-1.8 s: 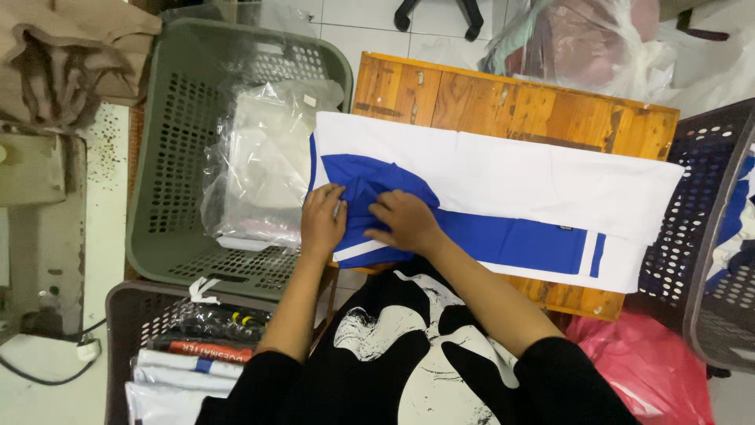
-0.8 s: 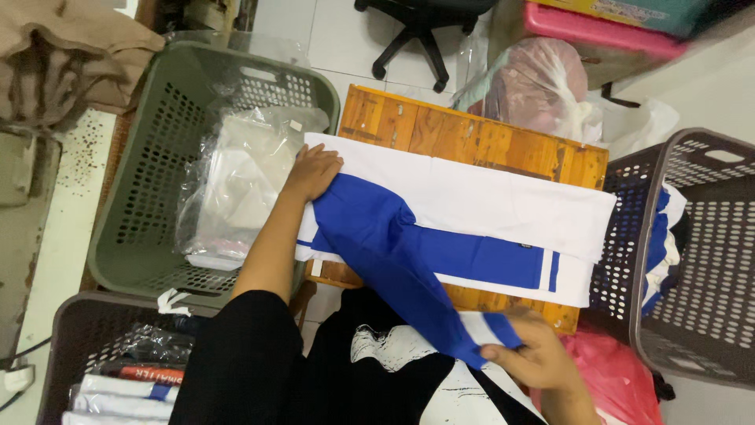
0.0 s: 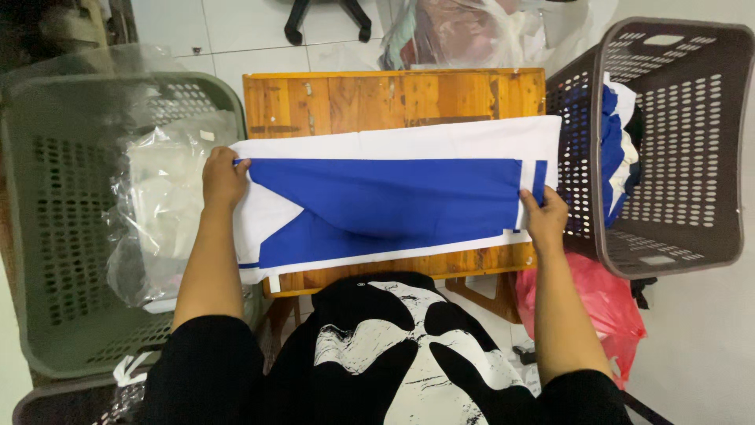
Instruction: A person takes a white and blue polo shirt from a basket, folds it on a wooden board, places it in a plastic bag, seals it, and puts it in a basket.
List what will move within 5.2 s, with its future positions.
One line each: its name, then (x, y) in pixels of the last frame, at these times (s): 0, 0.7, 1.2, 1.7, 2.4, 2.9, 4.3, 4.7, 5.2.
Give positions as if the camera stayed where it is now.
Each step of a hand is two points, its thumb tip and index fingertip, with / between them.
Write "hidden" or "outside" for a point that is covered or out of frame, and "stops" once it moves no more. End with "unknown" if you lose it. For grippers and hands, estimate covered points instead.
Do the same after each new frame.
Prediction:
white and blue polo shirt: (395, 198) (406, 193) (394, 207) (399, 208) (391, 215) (369, 213) stops
left hand: (249, 160)/(237, 160) (387, 223)/(385, 192) (376, 233)/(377, 203) (382, 234)/(385, 206) (483, 189)/(490, 192) (447, 200)/(434, 189) (449, 247)/(449, 214) (450, 252)/(445, 216) (459, 216)/(449, 185)
right hand: (524, 189)/(527, 189) (476, 200)/(486, 175) (533, 195)/(538, 197) (536, 204)/(544, 201) (526, 218)/(528, 187) (483, 238)/(484, 216) (467, 244)/(469, 218) (465, 221)/(474, 193) (463, 220)/(472, 193)

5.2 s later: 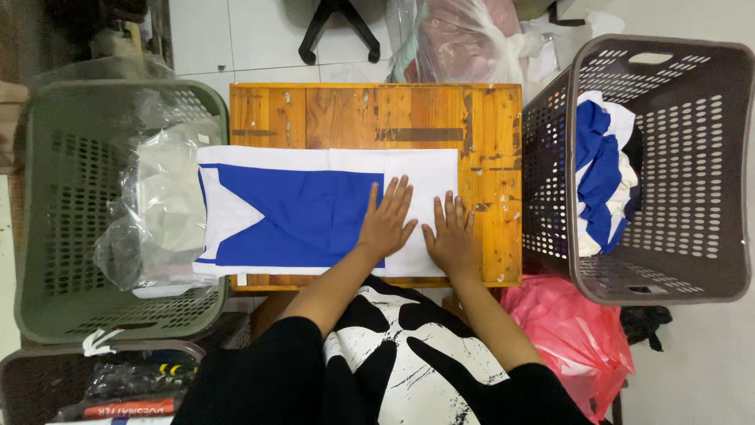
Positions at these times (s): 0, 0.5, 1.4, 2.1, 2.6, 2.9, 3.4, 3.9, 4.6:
white and blue polo shirt: (327, 211) (350, 201) (381, 208) (366, 198) (357, 197) (353, 199) (364, 201) (365, 196) (369, 176)
left hand: (416, 221)/(409, 190) (440, 200)/(431, 169) (506, 246)/(488, 217) (344, 181)/(349, 168) (311, 188)/(291, 158) (315, 206)/(309, 178) (319, 206)/(315, 178) (320, 206)/(316, 177) (349, 212)/(329, 185)
right hand: (423, 226)/(436, 200) (466, 237)/(486, 215) (506, 245)/(513, 248) (406, 237)/(423, 219) (383, 239)/(397, 217) (380, 211)/(404, 192) (448, 175)/(444, 167) (448, 164)/(446, 153) (407, 161)/(412, 138)

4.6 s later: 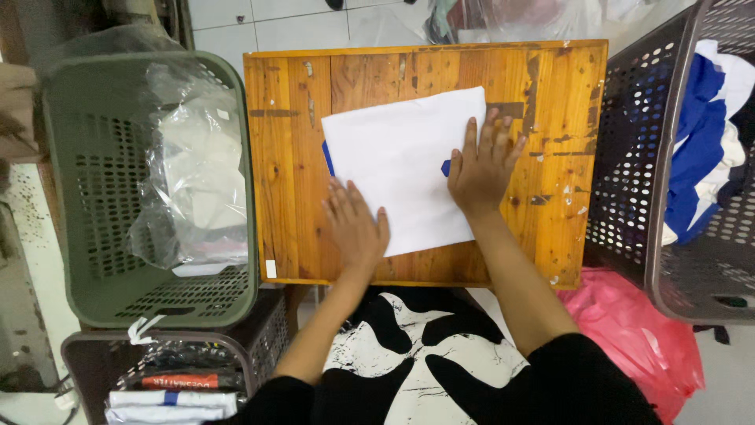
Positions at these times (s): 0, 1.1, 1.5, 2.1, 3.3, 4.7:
left hand: (385, 211)/(362, 181) (373, 154)/(346, 129) (394, 149)/(375, 120) (392, 183)/(369, 155) stops
right hand: (453, 153)/(460, 124) (502, 138)/(517, 115) (462, 115)/(472, 88) (504, 168)/(513, 144) (457, 170)/(463, 171) (452, 162)/(448, 157)

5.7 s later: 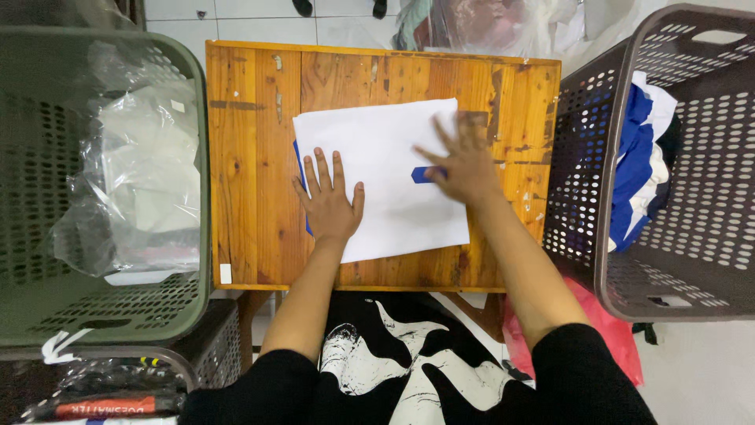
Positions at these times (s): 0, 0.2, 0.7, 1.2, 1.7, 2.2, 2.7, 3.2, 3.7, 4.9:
white and blue polo shirt: (383, 179) (383, 179) (380, 177) (380, 181) (380, 196) (353, 242) (368, 161) (368, 180) (379, 168) (379, 168)
left hand: (359, 184)/(336, 154) (360, 183)/(336, 153) (359, 183)/(333, 153) (316, 214)/(290, 195) (336, 223)/(333, 222) (294, 248)/(272, 198) (298, 154)/(283, 148) (285, 242)/(286, 234) (287, 227)/(274, 200) (321, 238)/(313, 209)
right hand: (429, 170)/(425, 149) (435, 151)/(439, 121) (419, 181)/(425, 150) (384, 251)/(390, 219) (344, 267)/(340, 236) (404, 261)/(392, 250) (437, 175)/(455, 168) (433, 235)/(447, 216) (412, 234)/(426, 209) (445, 245)/(447, 214)

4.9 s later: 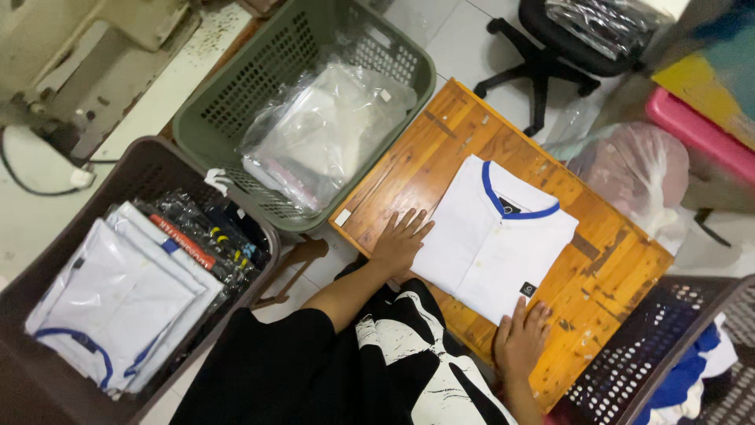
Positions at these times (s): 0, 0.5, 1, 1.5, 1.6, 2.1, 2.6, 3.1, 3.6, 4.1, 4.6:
clear plastic bag: hidden hidden hidden hidden (307, 145) (312, 146) (278, 151) (382, 161) (486, 216) (497, 231) (492, 233)
left hand: (421, 245)/(432, 223) (374, 237)/(380, 224) (306, 196)/(302, 190) (304, 176)/(306, 171) (299, 168)/(301, 165) (305, 168)/(309, 161) (281, 147)/(287, 140) (363, 137)/(365, 118) (425, 253)/(443, 220) (430, 250)/(450, 229) (430, 264)/(437, 230)
right hand: (506, 317)/(523, 296) (423, 241)/(420, 235) (315, 187)/(316, 162) (302, 156)/(314, 148) (309, 153)/(317, 145) (306, 180)/(307, 172) (291, 142)/(286, 134) (447, 150)/(445, 152) (505, 219)/(516, 219) (524, 275)/(543, 268) (524, 283)/(538, 279)

